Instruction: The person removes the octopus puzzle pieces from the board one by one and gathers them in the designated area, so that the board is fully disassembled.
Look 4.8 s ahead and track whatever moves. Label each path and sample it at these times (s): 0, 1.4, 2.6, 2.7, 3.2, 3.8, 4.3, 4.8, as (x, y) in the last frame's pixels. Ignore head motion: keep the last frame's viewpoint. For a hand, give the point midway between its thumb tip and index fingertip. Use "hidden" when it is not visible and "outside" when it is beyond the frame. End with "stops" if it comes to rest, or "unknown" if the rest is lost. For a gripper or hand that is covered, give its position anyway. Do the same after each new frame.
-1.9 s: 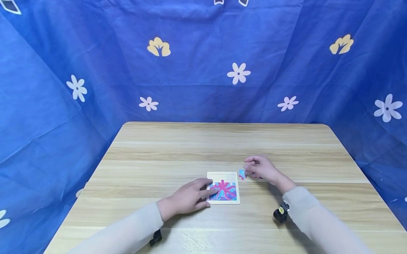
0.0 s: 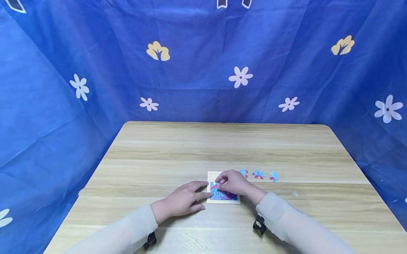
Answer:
blue and pink tentacle puzzle piece: (214, 187) (219, 182) (242, 187) (243, 187) (244, 188) stops
right hand: (206, 186) (211, 180) (234, 184) (235, 184) (237, 184) (232, 183) (220, 181) (215, 185)

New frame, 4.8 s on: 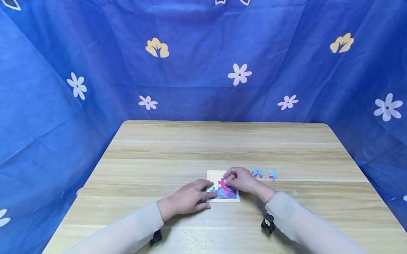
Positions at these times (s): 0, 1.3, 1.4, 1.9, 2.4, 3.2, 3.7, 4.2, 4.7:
pink octopus body puzzle piece: (223, 184) (223, 184) (224, 184) (232, 179) (243, 178) (255, 183) (258, 185) (258, 186) (260, 189)
right hand: (215, 182) (214, 180) (214, 179) (223, 175) (234, 173) (246, 179) (249, 181) (251, 182) (247, 179)

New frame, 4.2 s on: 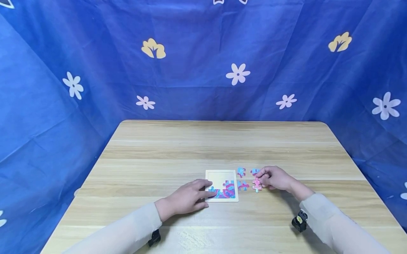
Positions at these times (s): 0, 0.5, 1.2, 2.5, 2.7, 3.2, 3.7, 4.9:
blue puzzle piece with pink curve: (229, 185) (229, 185) (229, 185) (231, 186) (230, 185) (231, 185) (235, 180) (260, 180)
left hand: (202, 201) (202, 201) (209, 202) (215, 209) stops
right hand: (250, 181) (246, 178) (226, 176) (220, 185) (220, 185) (221, 183) (225, 177) (251, 177)

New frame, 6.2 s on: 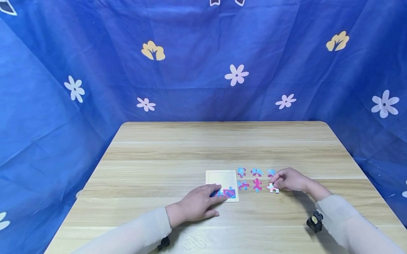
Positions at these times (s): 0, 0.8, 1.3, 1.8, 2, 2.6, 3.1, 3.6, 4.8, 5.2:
blue and purple corner puzzle piece: hidden hidden (212, 194) (212, 194) (212, 194) (212, 194) (212, 194) (212, 193) (216, 190) (227, 190)
right hand: (263, 186) (260, 183) (242, 177) (220, 181) (213, 184) (203, 192) (202, 193) (202, 192) (207, 186) (218, 186)

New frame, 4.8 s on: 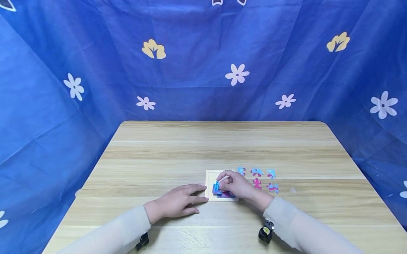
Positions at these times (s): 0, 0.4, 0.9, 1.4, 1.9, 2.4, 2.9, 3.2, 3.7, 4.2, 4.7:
blue and purple corner puzzle piece: (217, 189) (227, 189) (238, 192) (244, 198) stops
right hand: (208, 184) (219, 184) (229, 187) (235, 193) (235, 195) (231, 190) (216, 188) (212, 190) (212, 193) stops

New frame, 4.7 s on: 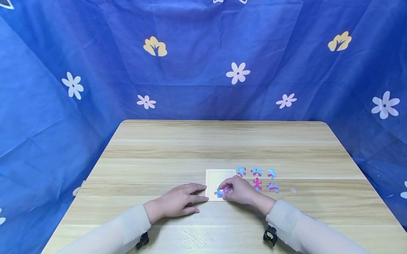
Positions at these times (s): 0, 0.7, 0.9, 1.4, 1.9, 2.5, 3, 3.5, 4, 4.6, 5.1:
blue, purple and pink edge puzzle piece: (221, 193) (221, 192) (221, 192) (221, 192) (227, 189) (239, 189) (251, 194) (258, 201) stops
right hand: (210, 195) (210, 194) (211, 193) (211, 191) (218, 186) (231, 186) (243, 192) (250, 199) (252, 199) (244, 193) (230, 189)

